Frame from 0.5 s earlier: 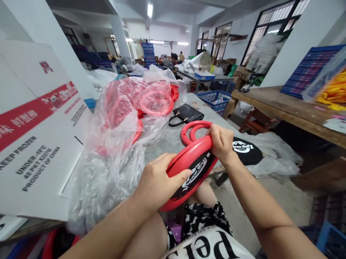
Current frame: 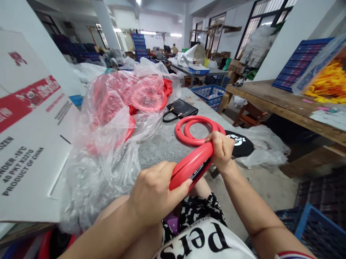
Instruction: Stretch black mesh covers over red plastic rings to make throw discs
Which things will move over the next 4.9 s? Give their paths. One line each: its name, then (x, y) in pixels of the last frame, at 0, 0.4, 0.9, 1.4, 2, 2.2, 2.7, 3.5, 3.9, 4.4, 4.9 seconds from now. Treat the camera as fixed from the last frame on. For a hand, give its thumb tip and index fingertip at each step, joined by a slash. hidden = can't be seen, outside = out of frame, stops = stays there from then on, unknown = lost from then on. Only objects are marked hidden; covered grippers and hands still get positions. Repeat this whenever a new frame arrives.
red throw disc with black mesh: (192, 168) (197, 177) (229, 209) (229, 200) (226, 206) (225, 201) (221, 201) (224, 202) (224, 204) (224, 194) (228, 199)
left hand: (186, 178)/(179, 175) (198, 173)/(191, 163) (224, 222)/(214, 218) (221, 221)/(215, 207) (228, 213)/(218, 207) (228, 203)/(217, 197) (225, 199)/(215, 194) (224, 207)/(221, 201) (229, 208)/(223, 202) (217, 208)/(214, 195) (216, 216)/(215, 200)
right hand: (217, 134)/(206, 144) (228, 131)/(218, 142) (251, 176)/(239, 184) (270, 171)/(253, 172) (232, 184)/(233, 192) (232, 177)/(233, 185) (222, 174)/(224, 182) (227, 180)/(231, 190) (221, 186)/(227, 192) (233, 166)/(232, 176) (250, 167)/(239, 172)

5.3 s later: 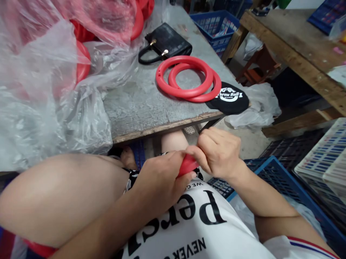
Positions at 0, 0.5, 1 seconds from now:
red throw disc with black mesh: (188, 165) (198, 147) (187, 160)
left hand: (188, 168)/(188, 162) (177, 163)/(176, 150) (187, 167)/(184, 158)
right hand: (184, 145)/(198, 149) (245, 108)/(231, 125) (193, 138)/(202, 144)

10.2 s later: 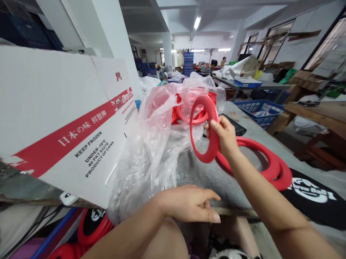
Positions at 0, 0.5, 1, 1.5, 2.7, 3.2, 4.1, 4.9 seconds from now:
red plastic ring: (204, 129) (205, 177) (207, 181) (200, 172) (158, 146) stops
red plastic ring: (249, 158) (249, 158) (249, 158) (250, 157) (206, 182) (211, 181) (218, 169) (218, 169)
red plastic ring: (261, 165) (261, 165) (261, 165) (261, 165) (261, 165) (258, 160) (252, 161) (254, 150)
black mesh cover with white logo: (312, 196) (312, 196) (312, 196) (312, 196) (312, 196) (312, 196) (322, 196) (321, 195)
left hand: (223, 224)/(222, 202) (228, 256)/(231, 237) (217, 231)/(218, 216) (190, 195)/(193, 189) (183, 172)/(186, 164) (188, 206)/(201, 191) (194, 193)/(201, 185) (194, 194)/(202, 184)
right hand: (207, 123)/(211, 127) (202, 217)/(201, 212) (230, 176)/(227, 165) (242, 168)/(238, 163) unknown

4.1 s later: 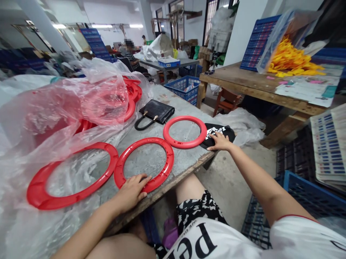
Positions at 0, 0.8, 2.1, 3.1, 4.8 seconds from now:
red plastic ring: (185, 132) (182, 123) (170, 114) stops
black mesh cover with white logo: (218, 135) (216, 135) (216, 135) (216, 135) (209, 110)
left hand: (144, 192)/(150, 179) (144, 192)/(152, 177) (135, 173)/(147, 170) (174, 178)/(172, 177) (165, 159)/(170, 157)
right hand: (207, 148)/(209, 134) (189, 140)/(185, 134) (113, 207)/(102, 205) (178, 170)/(180, 163) (209, 93)/(209, 101)

